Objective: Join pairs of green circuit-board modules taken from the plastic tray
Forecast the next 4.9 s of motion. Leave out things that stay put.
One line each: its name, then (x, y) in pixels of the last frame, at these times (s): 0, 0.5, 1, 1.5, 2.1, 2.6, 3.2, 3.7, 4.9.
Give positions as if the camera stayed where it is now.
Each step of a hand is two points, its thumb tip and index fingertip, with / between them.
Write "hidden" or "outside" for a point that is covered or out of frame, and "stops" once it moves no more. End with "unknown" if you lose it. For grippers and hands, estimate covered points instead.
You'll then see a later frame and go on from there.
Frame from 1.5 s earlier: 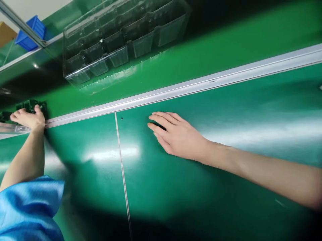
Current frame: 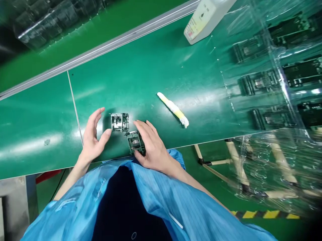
green circuit-board module: (120, 122) (119, 123) (118, 124) (118, 127) (118, 129) (117, 128) (121, 137) (119, 129) (117, 138)
green circuit-board module: (135, 142) (132, 142) (140, 140) (136, 125) (135, 128) (136, 130) (134, 143) (138, 129) (138, 138)
left hand: (111, 130)/(103, 109) (116, 118)/(119, 114) (115, 119)/(119, 118) (121, 123)/(119, 119) (121, 123)/(118, 122) (119, 130)/(116, 112) (131, 136)/(136, 129) (118, 139)/(112, 114) (123, 151)/(113, 122)
right hand: (134, 147)/(134, 121) (135, 149)/(135, 124) (138, 146)/(140, 128) (132, 131)/(137, 112) (132, 134)/(139, 113) (132, 141)/(136, 119) (129, 156)/(133, 129) (135, 138)/(138, 118) (132, 151)/(136, 121)

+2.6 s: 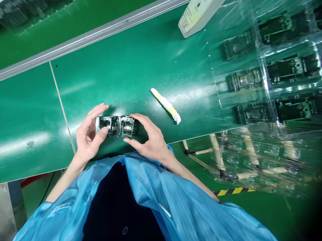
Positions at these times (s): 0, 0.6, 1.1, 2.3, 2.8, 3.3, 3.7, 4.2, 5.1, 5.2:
green circuit-board module: (108, 125) (112, 136) (111, 125) (107, 137) (106, 139) (107, 141) (108, 141) (107, 146) (86, 130) (86, 131)
green circuit-board module: (128, 127) (125, 142) (130, 126) (130, 135) (129, 138) (130, 140) (129, 141) (129, 146) (149, 136) (149, 136)
left hand: (109, 127)/(107, 108) (123, 134)/(127, 128) (109, 136)/(102, 109) (115, 149)/(103, 120) (114, 156)/(99, 125) (115, 155)/(98, 127) (114, 154)/(99, 124) (112, 158)/(104, 131) (83, 146)/(81, 148) (83, 148)/(76, 145)
right hand: (124, 138)/(128, 115) (121, 155)/(125, 127) (127, 135)/(130, 114) (124, 149)/(128, 117) (124, 151)/(128, 121) (125, 154)/(128, 125) (124, 155)/(128, 125) (121, 162)/(128, 130) (151, 159)/(147, 162) (152, 156)/(149, 159)

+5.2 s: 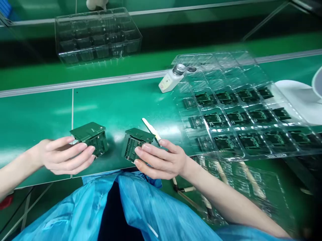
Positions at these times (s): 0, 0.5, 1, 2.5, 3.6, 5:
green circuit-board module: (91, 139) (93, 134) (93, 139) (144, 121) (134, 128) (217, 81)
green circuit-board module: (137, 145) (133, 129) (128, 129) (141, 145) (136, 140) (198, 84)
left hand: (84, 152)/(81, 148) (80, 123)/(97, 126) (79, 128)/(95, 130) (102, 106)/(98, 99) (101, 108)/(99, 101) (102, 107)/(97, 103)
right hand: (138, 158)/(135, 160) (143, 121)/(137, 125) (138, 124)/(135, 125) (149, 120)/(136, 125) (155, 123)/(143, 131) (230, 54)/(235, 61)

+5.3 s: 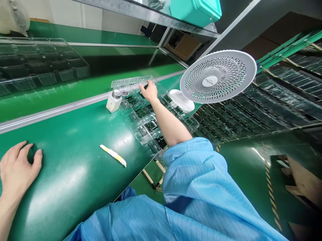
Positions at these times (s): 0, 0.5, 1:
left hand: (39, 148)/(35, 142) (42, 147)/(39, 142) (50, 144)/(51, 138)
right hand: (139, 81)/(146, 80) (146, 68)/(142, 76) (75, 84)/(74, 79)

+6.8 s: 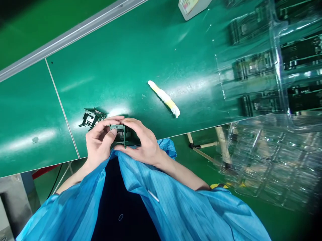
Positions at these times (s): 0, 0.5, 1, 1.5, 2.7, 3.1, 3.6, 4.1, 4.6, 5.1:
green circuit-board module: (93, 119) (93, 119) (94, 123) (100, 124) (106, 126) (108, 130) (101, 138) (104, 137) (107, 139) (107, 139)
green circuit-board module: (121, 135) (124, 126) (123, 125) (124, 124) (128, 125) (125, 129) (113, 141) (121, 138) (130, 135) (128, 137)
left hand: (116, 127)/(120, 124) (66, 129)/(62, 120) (99, 130)/(86, 112) (97, 119)/(98, 115) (107, 135)/(97, 111) (112, 141)/(104, 119) (108, 151)/(104, 123) (110, 149)/(102, 121) (113, 154)/(98, 125) (114, 152)/(98, 125)
right hand: (113, 148)/(118, 122) (118, 136)/(123, 115) (118, 134)/(123, 112) (119, 134)/(124, 111) (122, 137)/(128, 113) (117, 141)/(122, 116) (110, 152)/(111, 126) (116, 148)/(121, 123) (118, 152)/(127, 121) (121, 151)/(127, 122)

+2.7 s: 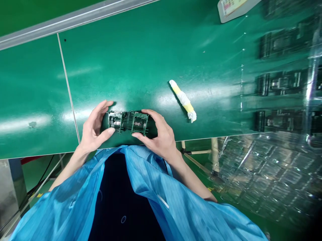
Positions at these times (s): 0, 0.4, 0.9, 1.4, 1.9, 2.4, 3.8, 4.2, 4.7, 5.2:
green circuit-board module: (117, 120) (118, 124) (112, 132) (116, 132) (122, 135) (118, 135) (117, 138) (112, 124) (104, 117) (96, 114)
green circuit-board module: (139, 123) (136, 125) (128, 138) (135, 136) (143, 134) (140, 136) (139, 138) (152, 126) (173, 134) (190, 123)
left hand: (116, 129)/(109, 103) (119, 136)/(114, 112) (116, 146)/(115, 117) (118, 145)/(114, 115) (122, 151)/(115, 119) (121, 148)/(110, 118) (120, 149)/(114, 121) (112, 134)/(109, 127) (96, 124)/(101, 147) (105, 128)/(85, 111)
right hand: (131, 133)/(140, 109) (126, 137)/(135, 112) (121, 149)/(128, 122) (127, 146)/(138, 120) (129, 149)/(141, 118) (130, 148)/(141, 120) (132, 152)/(141, 121) (150, 144)/(149, 132) (173, 157)/(159, 174) (167, 136)/(208, 126)

